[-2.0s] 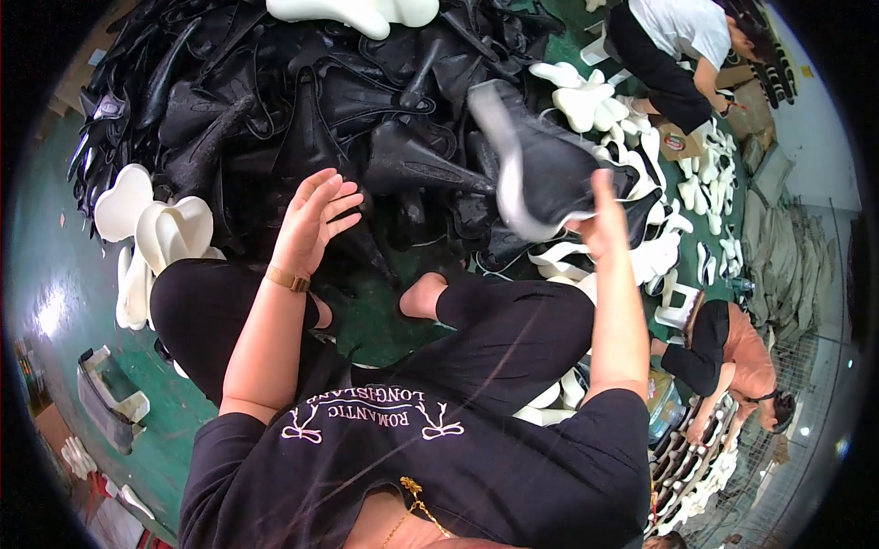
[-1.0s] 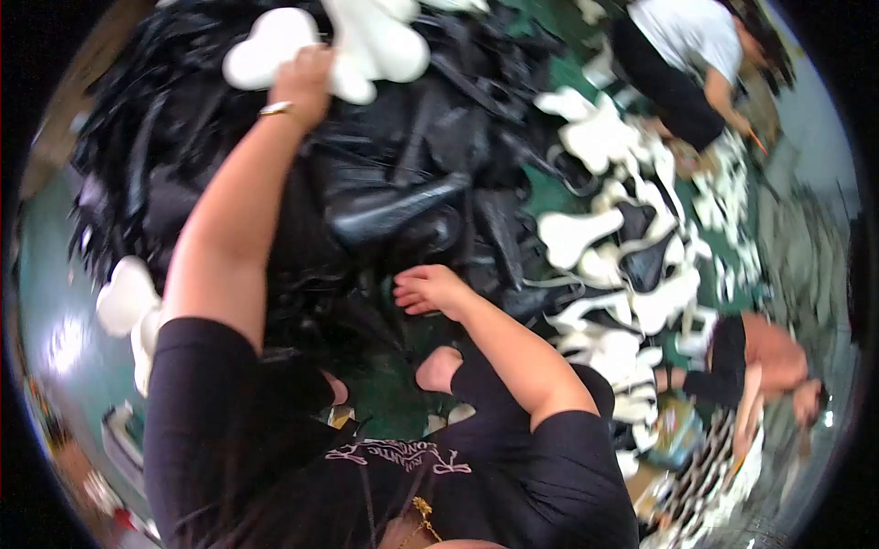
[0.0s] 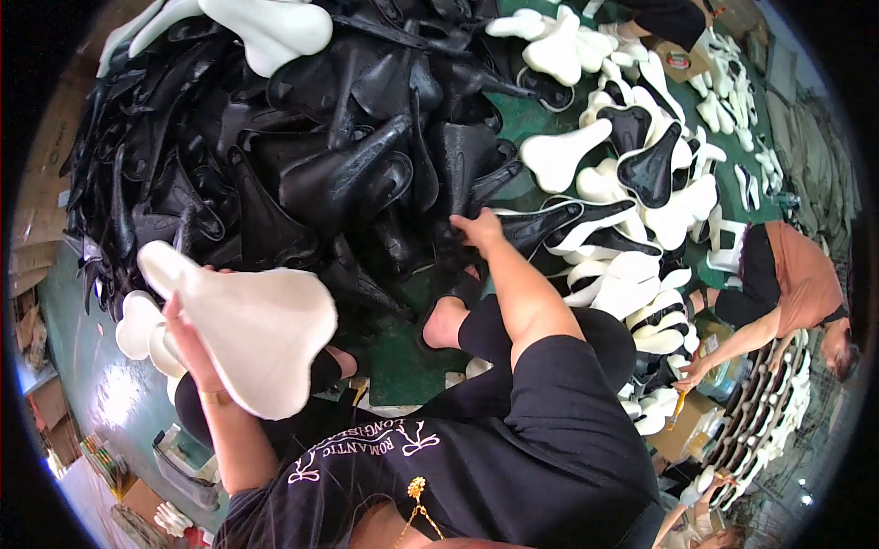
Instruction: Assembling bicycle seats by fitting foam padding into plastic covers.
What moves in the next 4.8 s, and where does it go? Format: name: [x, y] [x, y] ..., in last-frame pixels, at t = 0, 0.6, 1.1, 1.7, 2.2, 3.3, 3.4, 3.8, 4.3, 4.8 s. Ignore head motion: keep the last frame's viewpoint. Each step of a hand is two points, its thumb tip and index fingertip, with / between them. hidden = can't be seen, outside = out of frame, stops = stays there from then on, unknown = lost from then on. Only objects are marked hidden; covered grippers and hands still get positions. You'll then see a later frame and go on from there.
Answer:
white foam saddle pad: [258, 329] [262, 329] [295, 367] [285, 397] [292, 403] [298, 395] [299, 399] [291, 399] [319, 347] [473, 251]
black plastic saddle shell: [461, 162] [359, 342] [262, 412] [270, 403] [274, 389] [286, 383] [287, 387] [283, 396] [298, 378] [489, 256]
left hand: [173, 299]/[210, 273] [188, 300]/[220, 275] [240, 281]/[280, 259] [244, 289]/[285, 263] [255, 290]/[277, 273] [259, 275]/[300, 264] [263, 276]/[301, 269] [280, 299]/[288, 278] [288, 292]/[298, 284] [205, 319]/[188, 286]
right hand: [448, 222]/[465, 219] [406, 275]/[411, 268] [367, 334]/[355, 315] [360, 324]/[347, 310] [343, 305]/[331, 299] [346, 310]/[344, 300] [345, 311]/[343, 302] [341, 309]/[339, 302] [405, 285]/[388, 254] [593, 281]/[583, 236]

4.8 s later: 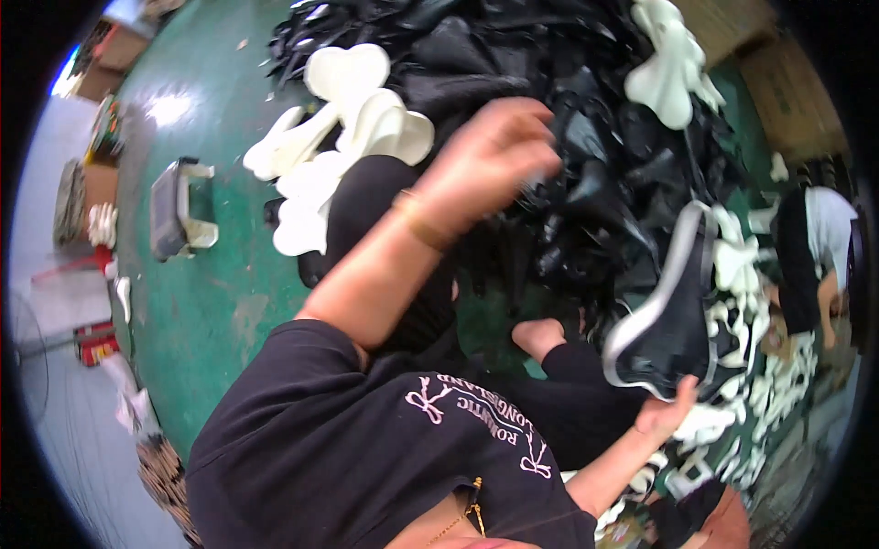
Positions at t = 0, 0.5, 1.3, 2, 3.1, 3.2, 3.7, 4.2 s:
white foam saddle pad: [376, 124] [356, 117] [372, 30] [516, 239] [484, 232] [508, 246] [481, 175] [475, 174]
white foam saddle pad: [413, 136] [388, 133] [394, 64] [575, 240] [568, 214] [531, 214] [528, 243] [526, 241]
left hand: [539, 156]/[530, 121] [350, 149]/[348, 132] [368, 39]/[371, 18] [565, 206]/[572, 193] [543, 165]/[575, 195] [527, 148]/[562, 164] [461, 83]/[493, 104] [446, 90]/[484, 111]
right hand: [690, 380]/[692, 357] [686, 471]/[687, 459] [599, 229]/[609, 219] [624, 254]/[616, 190] [600, 225]/[602, 198] [559, 231]/[561, 211] [605, 307]/[621, 313] [589, 283]/[599, 289]

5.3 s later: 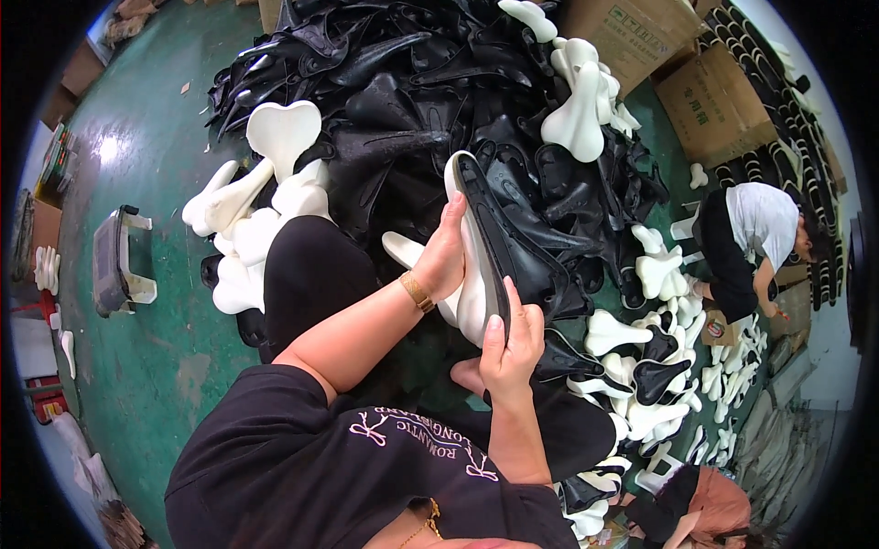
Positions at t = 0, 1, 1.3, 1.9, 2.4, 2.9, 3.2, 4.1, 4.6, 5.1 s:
white foam saddle pad: [470, 268] [497, 263] [499, 269] [637, 493] hidden hidden hidden hidden hidden hidden
white foam saddle pad: [409, 254] [418, 248] [416, 247] [429, 289] [409, 286] [460, 274] [484, 290] [477, 290] [484, 268] [477, 269]
black plastic saddle shell: [492, 247] [499, 262] [497, 268] [639, 505] hidden hidden hidden hidden hidden hidden
black plastic saddle shell: hidden hidden hidden hidden [520, 327] [604, 361] [653, 338] [503, 272] [506, 274] [486, 270]
left hand: [458, 192]/[493, 201] [488, 250]/[493, 234] [490, 247]/[499, 236] [438, 289]/[421, 323] [403, 272]/[395, 271] [438, 239]/[453, 244] [472, 230]/[492, 248] [465, 225]/[503, 239] [474, 230]/[498, 237] [467, 241]/[479, 236]
right hand: [494, 319]/[511, 281] [465, 321]/[486, 287] [522, 311]/[524, 289] [639, 496]/[635, 479] [504, 344]/[520, 330] [619, 378]/[615, 367] [651, 378]/[654, 350] [489, 330]/[502, 292] [468, 319]/[486, 288] [505, 319]/[520, 295]

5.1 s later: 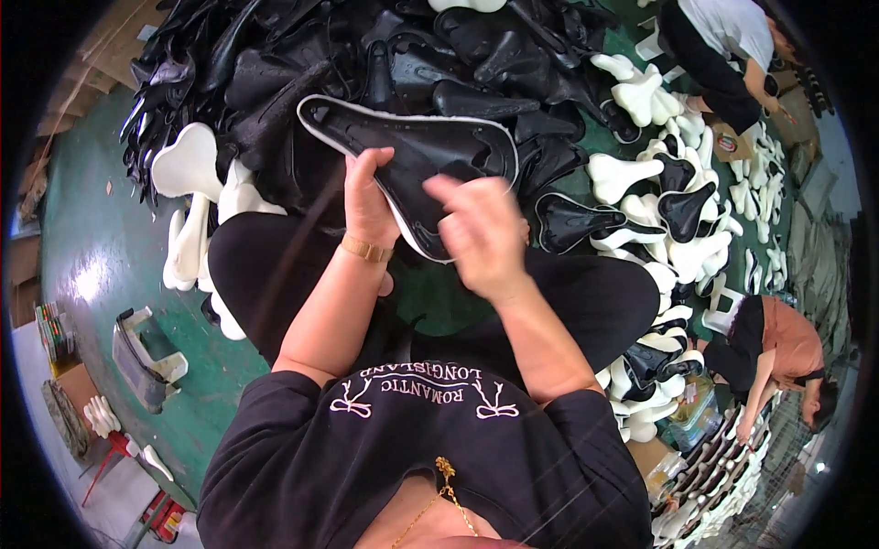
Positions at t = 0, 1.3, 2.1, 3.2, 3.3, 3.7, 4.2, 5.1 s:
white foam saddle pad: hidden [212, 259] [176, 194] [432, 206] [414, 199] [388, 239] [407, 248] [439, 204]
black plastic saddle shell: hidden [394, 114] [413, 124] [527, 176] [481, 207] [450, 202] [454, 204] [446, 200]
left hand: [387, 149]/[401, 137] [258, 248]/[224, 227] [124, 256]/[117, 253] [380, 117]/[427, 127] [379, 116]/[417, 123] [376, 117]/[422, 121] [444, 169]/[429, 152] [422, 178]/[414, 143]
right hand: [458, 213]/[462, 178] [706, 272]/[697, 261] [448, 139]/[449, 129] [570, 200]/[573, 178] [539, 206]/[539, 182] [506, 202]/[503, 180] [502, 190]/[497, 171] [493, 196]/[504, 167]

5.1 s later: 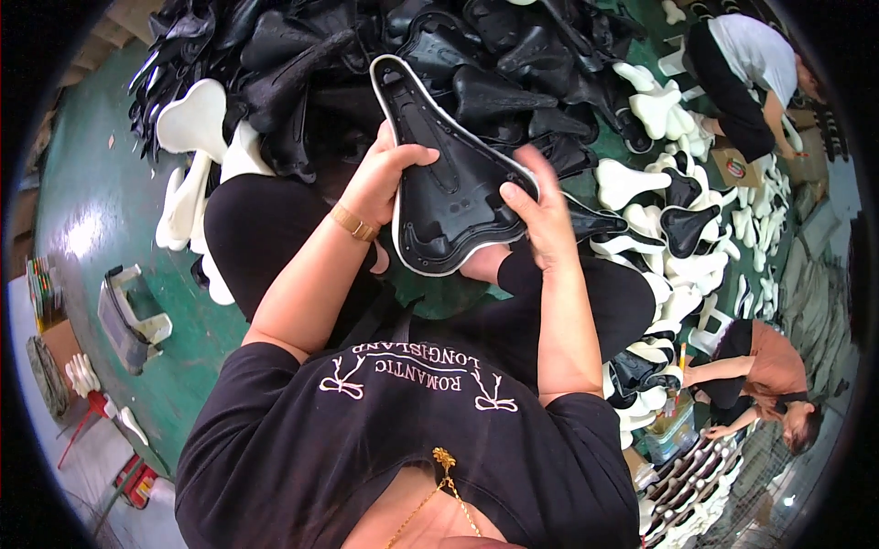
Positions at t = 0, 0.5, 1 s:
white foam saddle pad: [448, 185] [649, 223] [637, 306]
black plastic saddle shell: [452, 183] [650, 225] hidden
left hand: [433, 157]/[428, 122] [404, 121]/[432, 118] [401, 151]/[415, 155]
right hand: [503, 184]/[515, 156] [694, 278]/[678, 249] [588, 310]/[598, 297]

